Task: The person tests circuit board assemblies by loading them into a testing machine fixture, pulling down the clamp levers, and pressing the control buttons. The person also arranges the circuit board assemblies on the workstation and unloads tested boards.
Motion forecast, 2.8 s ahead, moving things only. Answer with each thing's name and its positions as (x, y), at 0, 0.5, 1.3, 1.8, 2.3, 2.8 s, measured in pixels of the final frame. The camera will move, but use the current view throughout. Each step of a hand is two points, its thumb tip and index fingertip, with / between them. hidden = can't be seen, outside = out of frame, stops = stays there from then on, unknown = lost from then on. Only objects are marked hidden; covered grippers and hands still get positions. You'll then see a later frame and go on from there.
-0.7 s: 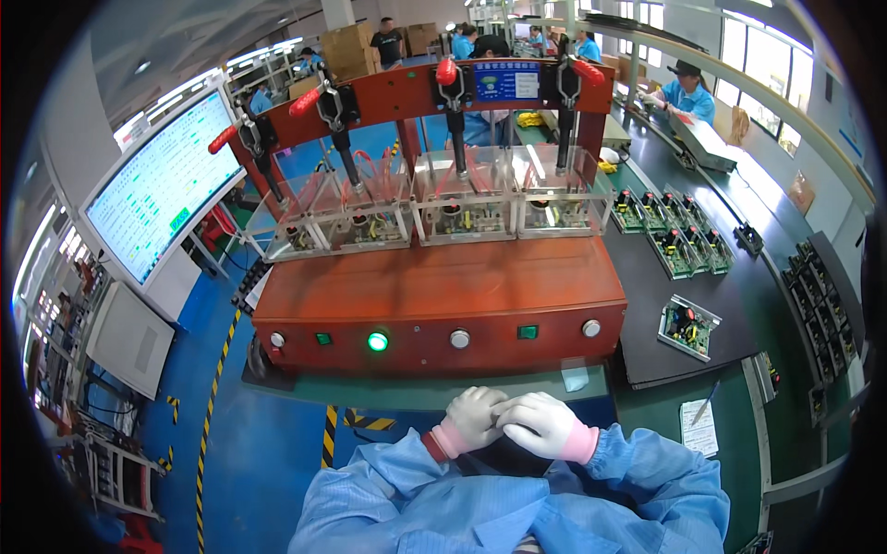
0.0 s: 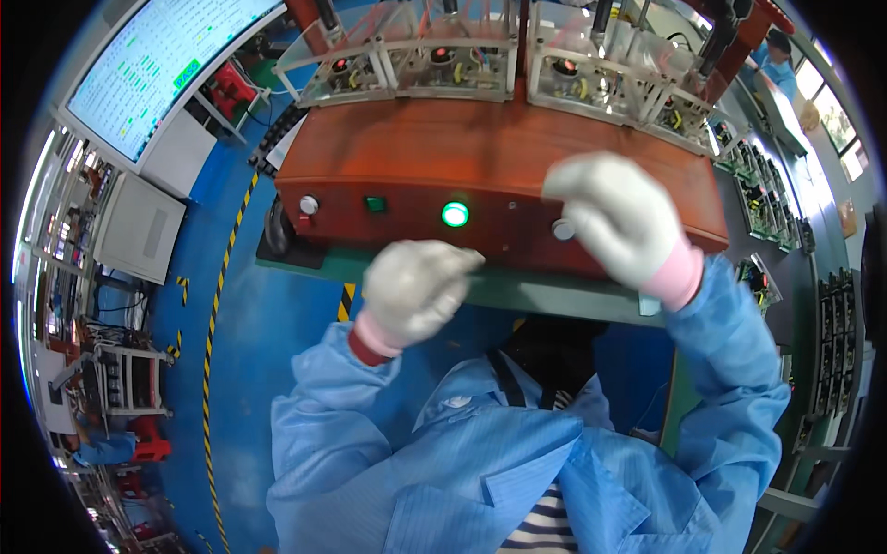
circuit board assembly in metal tray: (452, 69) (452, 69) (458, 99) (458, 143) (726, 322) (789, 396)
left hand: (462, 281)/(470, 254) (381, 202)/(371, 145) (479, 180)/(474, 141) (504, 233)/(500, 187) (564, 355)/(574, 331) (578, 348)/(595, 333)
right hand: (575, 211)/(556, 188) outside outside (438, 132)/(460, 120) (706, 321)/(721, 308) (774, 399)/(776, 400)

